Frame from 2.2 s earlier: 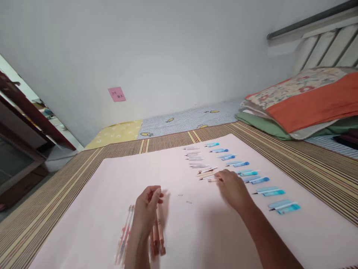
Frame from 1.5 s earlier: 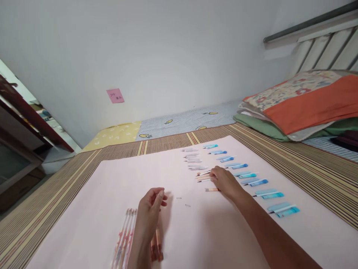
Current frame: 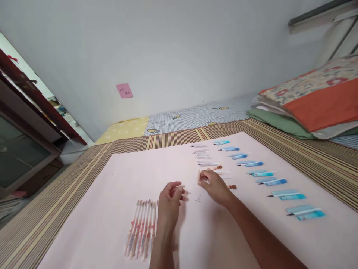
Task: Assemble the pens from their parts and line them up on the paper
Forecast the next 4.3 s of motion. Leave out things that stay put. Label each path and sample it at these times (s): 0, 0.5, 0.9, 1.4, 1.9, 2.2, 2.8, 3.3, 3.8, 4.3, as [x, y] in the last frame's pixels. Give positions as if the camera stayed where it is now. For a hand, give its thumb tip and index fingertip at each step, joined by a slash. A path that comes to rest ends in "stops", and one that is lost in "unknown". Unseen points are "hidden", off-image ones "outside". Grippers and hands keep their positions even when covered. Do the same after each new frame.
peach pen front barrel: [199, 178] [188, 188] [180, 188] [176, 186] [178, 186] [181, 186] [197, 190] [199, 192] [189, 186] [184, 185]
small metal spring: [200, 197] [200, 197] [200, 197] [207, 201] [207, 200] [210, 201] [206, 191] hidden hidden hidden
left hand: [183, 186]/[182, 185] [188, 186]/[187, 184] [175, 183]/[175, 185] [172, 187]/[173, 181] [173, 186]/[175, 184] [177, 185]/[179, 184] [191, 187]/[191, 188] [195, 189]/[197, 191] [183, 186]/[186, 189] [179, 185]/[181, 187]
right hand: [200, 182]/[200, 182] [193, 196]/[192, 197] [211, 180]/[207, 180] [211, 201]/[208, 208] [216, 206]/[209, 207] [215, 204]/[211, 205] [208, 190]/[207, 194] [208, 190]/[207, 197] [231, 172]/[226, 176] [235, 178]/[234, 181]

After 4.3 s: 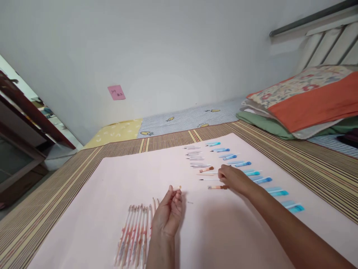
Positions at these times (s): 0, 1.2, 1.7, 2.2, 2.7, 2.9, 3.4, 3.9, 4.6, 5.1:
peach pen rear barrel with brown top: [218, 188] hidden hidden hidden hidden hidden hidden hidden [216, 188] [202, 187]
white ink refill: [211, 179] [190, 183] [191, 183] [188, 187] [189, 185] [188, 188] stops
left hand: [172, 189]/[174, 191] [167, 187]/[169, 188] [167, 187]/[169, 188] [174, 184]/[176, 188] [177, 185]/[179, 184] [176, 185]/[180, 185] [179, 184]/[182, 182] [179, 184]/[181, 185] [172, 186]/[174, 185] [172, 186]/[174, 185]
right hand: [226, 179]/[225, 182] [206, 180]/[205, 185] [203, 181]/[201, 186] [195, 185]/[194, 190] [192, 182]/[195, 191] [190, 187]/[193, 192] [194, 182]/[201, 193] [190, 185]/[200, 194] [217, 188]/[216, 191] [201, 186]/[200, 191]

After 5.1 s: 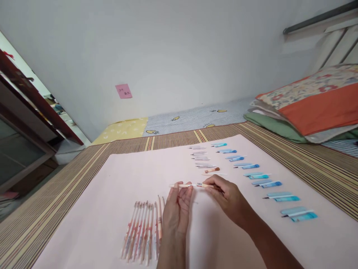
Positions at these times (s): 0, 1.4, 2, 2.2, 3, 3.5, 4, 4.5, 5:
peach pen rear barrel with brown top: [209, 186] [202, 190] [202, 191] [197, 192] [200, 192] [201, 193] [200, 196] [198, 196] [193, 198]
left hand: [178, 184]/[180, 183] [177, 183]/[180, 182] [176, 183]/[179, 182] [178, 182]/[181, 180] [180, 181]/[182, 180] [183, 184]/[186, 183] [180, 183]/[180, 183] [178, 183]/[178, 188] [176, 184]/[175, 188]
right hand: [208, 186]/[207, 190] [200, 192]/[198, 186] [197, 191]/[197, 193] [198, 185]/[198, 201] [197, 191]/[198, 195] [195, 190]/[195, 196] [197, 186]/[202, 202] [194, 193]/[197, 204] [191, 194]/[193, 209]

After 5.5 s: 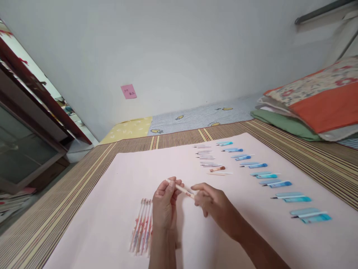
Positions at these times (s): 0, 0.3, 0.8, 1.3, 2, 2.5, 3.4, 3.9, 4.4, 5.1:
peach pen front barrel: [177, 186] [178, 185] [178, 185] [179, 186] [179, 188] [182, 189] [173, 207] stops
peach pen rear barrel with brown top: [195, 197] [196, 194] [196, 194] [195, 204] [192, 200] [193, 198] [173, 237] stops
left hand: [175, 181]/[175, 178] [175, 180]/[174, 178] [175, 180]/[174, 178] [178, 184]/[181, 178] [175, 182]/[174, 184] [179, 182]/[178, 185] [152, 183]/[152, 181] [157, 182]/[158, 180] [165, 182]/[165, 181] [167, 182]/[167, 181]
right hand: [194, 196]/[192, 195] [197, 192]/[199, 203] [193, 199]/[190, 191] [191, 197]/[192, 214] [186, 201]/[187, 199] [191, 197]/[194, 209] [181, 224]/[175, 217] [225, 176]/[223, 178] [218, 178]/[218, 180] [221, 174]/[219, 177]

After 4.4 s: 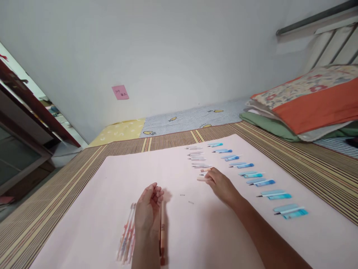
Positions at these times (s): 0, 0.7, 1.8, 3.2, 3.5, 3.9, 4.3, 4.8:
peach pen front barrel: [204, 179] [211, 174] [170, 188] [174, 185] stops
white ink refill: [210, 176] [210, 176] [210, 176] [210, 176] [210, 177] [207, 177] [195, 176] [192, 181]
left hand: [155, 186]/[156, 184] [157, 185]/[158, 184] [167, 186]/[166, 187] [173, 187]/[173, 184] [167, 186]/[170, 184] [171, 187]/[172, 187] stops
right hand: [209, 180]/[208, 182] [211, 175]/[210, 178] [206, 185]/[204, 189] [212, 170]/[208, 167] [221, 178]/[216, 180] [214, 177]/[213, 180] [209, 173]/[205, 173] [204, 178]/[201, 183]

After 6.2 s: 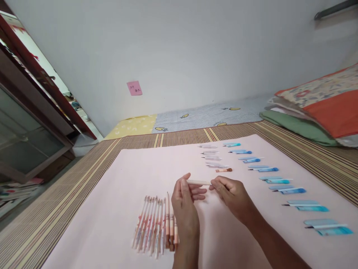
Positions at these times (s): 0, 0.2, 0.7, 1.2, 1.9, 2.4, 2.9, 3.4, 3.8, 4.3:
left hand: [185, 178]/[190, 175] [188, 179]/[190, 176] [184, 184]/[186, 179] [186, 180]/[187, 177] [189, 180]/[190, 180] [191, 181]/[193, 185] [188, 180]/[189, 190] [189, 181]/[191, 178] [183, 182]/[185, 183] [188, 180]/[191, 178]
right hand: [211, 179]/[212, 191] [213, 180]/[215, 190] [213, 179]/[210, 173] [217, 176]/[218, 188] [214, 179]/[212, 183] [215, 178]/[217, 192] [214, 180]/[216, 192] [218, 177]/[221, 192] [221, 176]/[219, 180] [216, 176]/[218, 191]

